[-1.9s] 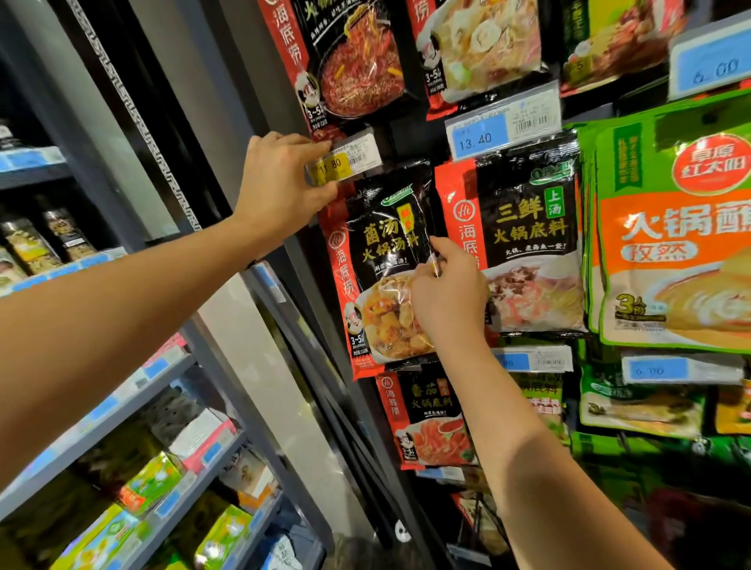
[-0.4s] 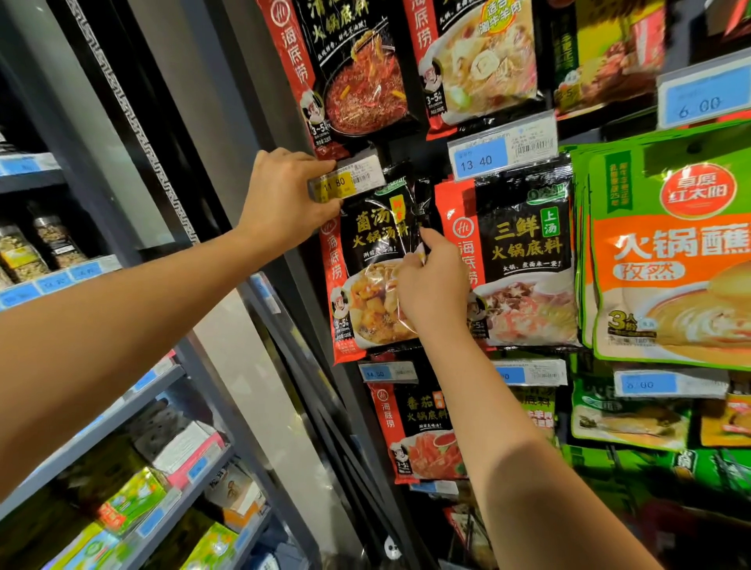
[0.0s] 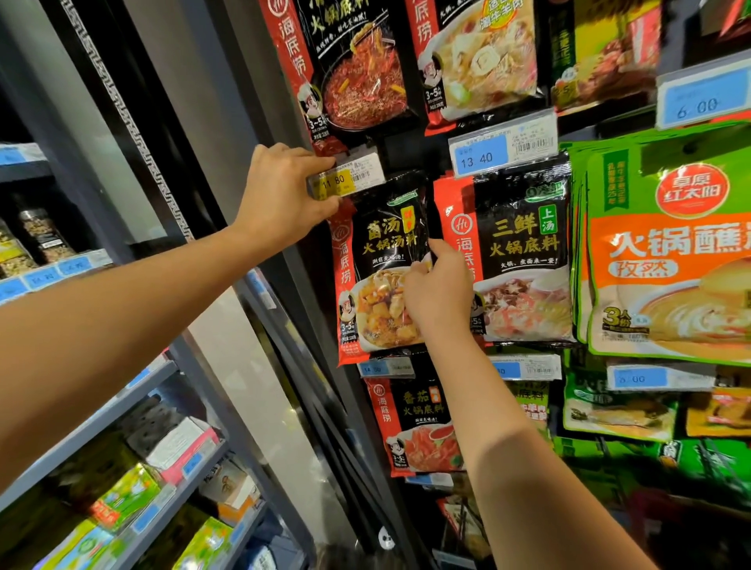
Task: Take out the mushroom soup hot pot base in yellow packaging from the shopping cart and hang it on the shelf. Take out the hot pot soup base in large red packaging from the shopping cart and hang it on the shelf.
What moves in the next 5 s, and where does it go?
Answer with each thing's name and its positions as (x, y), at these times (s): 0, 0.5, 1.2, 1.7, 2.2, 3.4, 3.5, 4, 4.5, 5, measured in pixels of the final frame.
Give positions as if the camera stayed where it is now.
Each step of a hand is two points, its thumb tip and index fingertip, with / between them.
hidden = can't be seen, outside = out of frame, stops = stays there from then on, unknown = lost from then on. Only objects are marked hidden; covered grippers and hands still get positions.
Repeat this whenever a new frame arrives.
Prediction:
black and red mushroom soup base packet: (381, 268) (379, 271) (409, 266) stops
left hand: (339, 194)/(327, 159) (341, 203)/(328, 175) (422, 301)/(424, 278) outside outside outside outside outside outside outside
right hand: (426, 262)/(434, 235) (397, 314)/(392, 246) (486, 368)/(466, 351) outside outside outside outside outside outside outside

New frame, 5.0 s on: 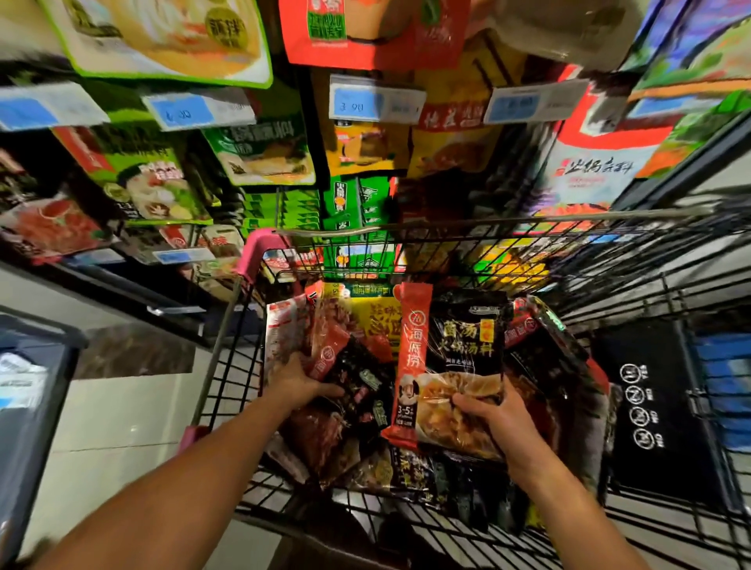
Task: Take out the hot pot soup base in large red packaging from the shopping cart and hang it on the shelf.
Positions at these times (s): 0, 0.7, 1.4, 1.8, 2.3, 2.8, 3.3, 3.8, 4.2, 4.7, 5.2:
black and red mushroom soup base packet: (449, 370) (473, 363) hidden hidden hidden hidden hidden hidden hidden hidden hidden
red spicy hot pot base packet: (340, 394) (383, 338) (453, 370) (455, 379) (457, 383) (473, 324) hidden hidden hidden hidden hidden
red spicy hot pot base packet: hidden hidden (331, 381) (348, 390) (342, 392) (286, 325) hidden hidden hidden hidden hidden
left hand: (344, 388)/(306, 362) (354, 309)/(360, 311) (416, 330)/(407, 334) (335, 406)/(325, 351) (333, 402)/(336, 374) (267, 291)/(265, 299) unknown
right hand: (450, 399)/(466, 378) (464, 380)/(486, 357) (454, 397)/(477, 366) (459, 412)/(477, 375) (447, 422)/(477, 396) (448, 393)/(475, 332) unknown

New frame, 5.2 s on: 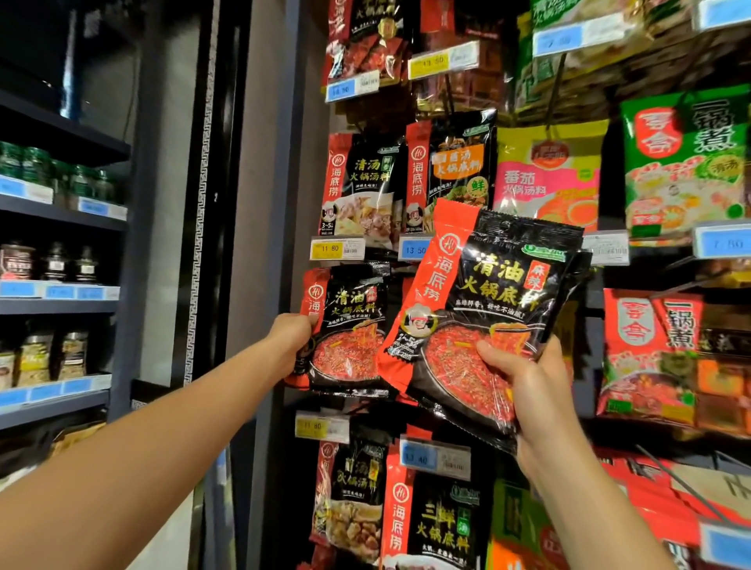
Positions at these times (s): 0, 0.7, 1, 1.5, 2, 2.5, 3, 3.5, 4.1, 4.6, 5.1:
black and red mushroom soup base packet: hidden hidden hidden hidden hidden hidden hidden hidden (495, 526) (477, 516) (470, 517)
black and red mushroom soup base packet: hidden hidden (480, 352) (486, 366) (491, 351) (487, 353) (472, 394) (432, 445) outside (327, 553) (333, 541)
red spicy hot pot base packet: (483, 320) (433, 355) (394, 360) (333, 343) (347, 322) (346, 317) (347, 333) stops
red spicy hot pot base packet: (344, 329) (325, 306) (325, 306) (325, 306) (325, 306) (325, 306) hidden hidden hidden hidden hidden
left hand: (318, 315)/(321, 328) (419, 341)/(402, 334) (383, 355)/(377, 346) (322, 348)/(321, 353) (335, 317)/(333, 326) (339, 318)/(335, 329) (321, 356)/(306, 350) (430, 430)/(406, 418) outside/(319, 564) (324, 535)/(311, 508) (328, 508)/(329, 504)
right hand: (474, 337)/(542, 312) (425, 375)/(471, 343) (434, 361)/(455, 358) (515, 352)/(538, 355) (522, 341)/(553, 347) (517, 350)/(553, 352) (502, 377)/(525, 378) (459, 420)/(498, 413) (524, 514)/(531, 524) (514, 511)/(529, 509) (500, 506)/(519, 504)

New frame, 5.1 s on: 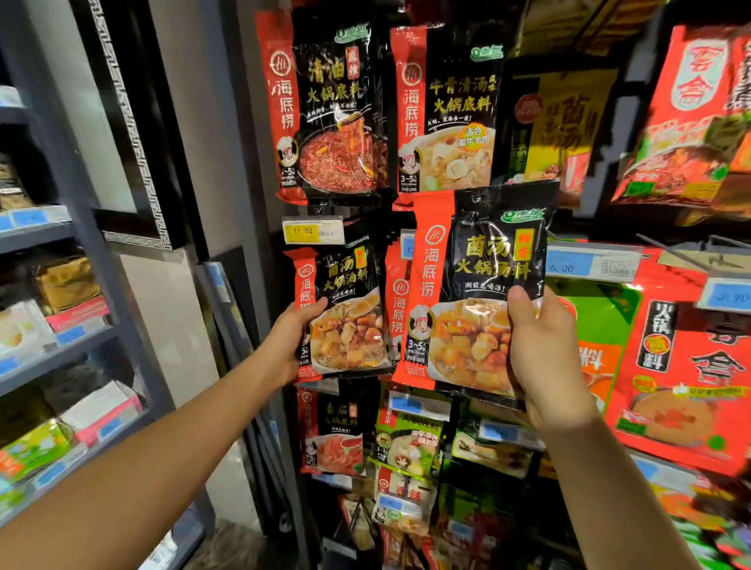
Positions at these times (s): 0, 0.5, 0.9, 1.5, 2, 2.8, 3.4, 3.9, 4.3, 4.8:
black and red mushroom soup base packet: (475, 294) (477, 291) (475, 287) (390, 341) (328, 314) (324, 313) (331, 333) (322, 316) (325, 307) (325, 308)
black and red mushroom soup base packet: (340, 311) (347, 313) (349, 310) (336, 282) (336, 282) (336, 282) (336, 282) hidden hidden hidden
left hand: (331, 305)/(331, 303) (329, 313)/(324, 304) (335, 308)/(348, 313) (297, 276)/(285, 258) (299, 226)/(313, 211) (330, 240)/(313, 217) (325, 230)/(300, 215) (323, 230)/(309, 204) (324, 231)/(310, 202) (322, 233)/(309, 208)
right hand: (516, 273)/(522, 282) (517, 274)/(524, 278) (522, 275)/(529, 273) (424, 322)/(441, 309) (359, 297)/(377, 295) (357, 297)/(375, 293) (354, 318)/(373, 311) (349, 304)/(370, 295) (351, 291)/(371, 286) (352, 294)/(368, 292)

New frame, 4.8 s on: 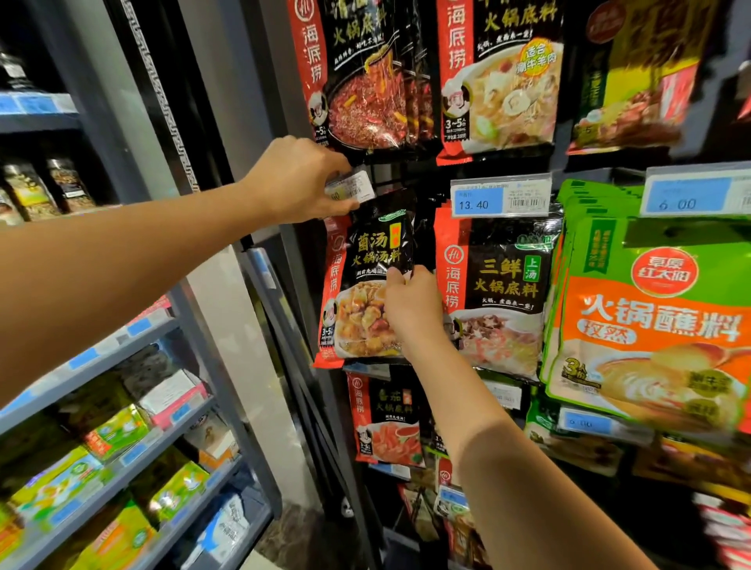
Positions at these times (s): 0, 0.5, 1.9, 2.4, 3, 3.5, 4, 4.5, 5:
black and red mushroom soup base packet: (367, 282) (379, 278) (434, 316) hidden hidden hidden hidden hidden hidden
left hand: (358, 196)/(343, 171) (351, 211)/(350, 169) outside outside outside outside outside outside outside
right hand: (397, 265)/(416, 264) (401, 282)/(402, 296) outside outside outside outside outside outside outside

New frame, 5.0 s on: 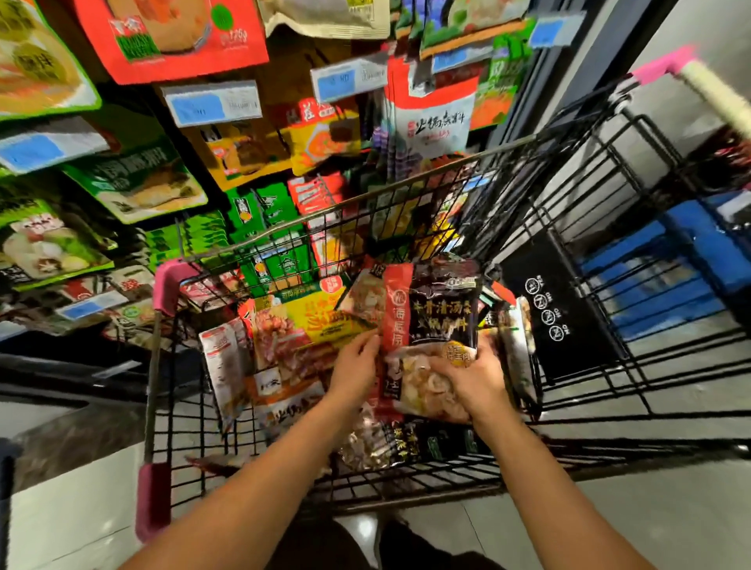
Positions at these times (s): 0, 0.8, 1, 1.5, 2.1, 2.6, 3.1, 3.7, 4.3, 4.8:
beef bone clear soup base packet: (428, 341) (477, 361) (447, 379) hidden hidden hidden hidden hidden hidden hidden
beef bone clear soup base packet: (364, 297) (347, 316) (373, 331) (392, 378) (405, 393) (408, 390) (394, 392) (416, 399) (405, 333) (201, 47)
beef bone clear soup base packet: hidden hidden hidden hidden (265, 456) (307, 361) (308, 402) (321, 438) (281, 310) outside
left hand: (374, 336)/(379, 334) (327, 314)/(325, 321) (343, 327)/(347, 326) (362, 366)/(369, 337) (263, 442)/(265, 441) (302, 329)/(307, 290) (302, 371)/(295, 365) (328, 410)/(324, 405) (277, 308)/(278, 313) outside
right hand: (418, 354)/(458, 335) (470, 380)/(511, 363) (428, 377)/(470, 352) (361, 416)/(429, 384) (367, 416)/(457, 398) (383, 405)/(462, 393) (373, 404)/(447, 384) (391, 413)/(464, 392) (383, 356)/(468, 305) (91, 98)/outside

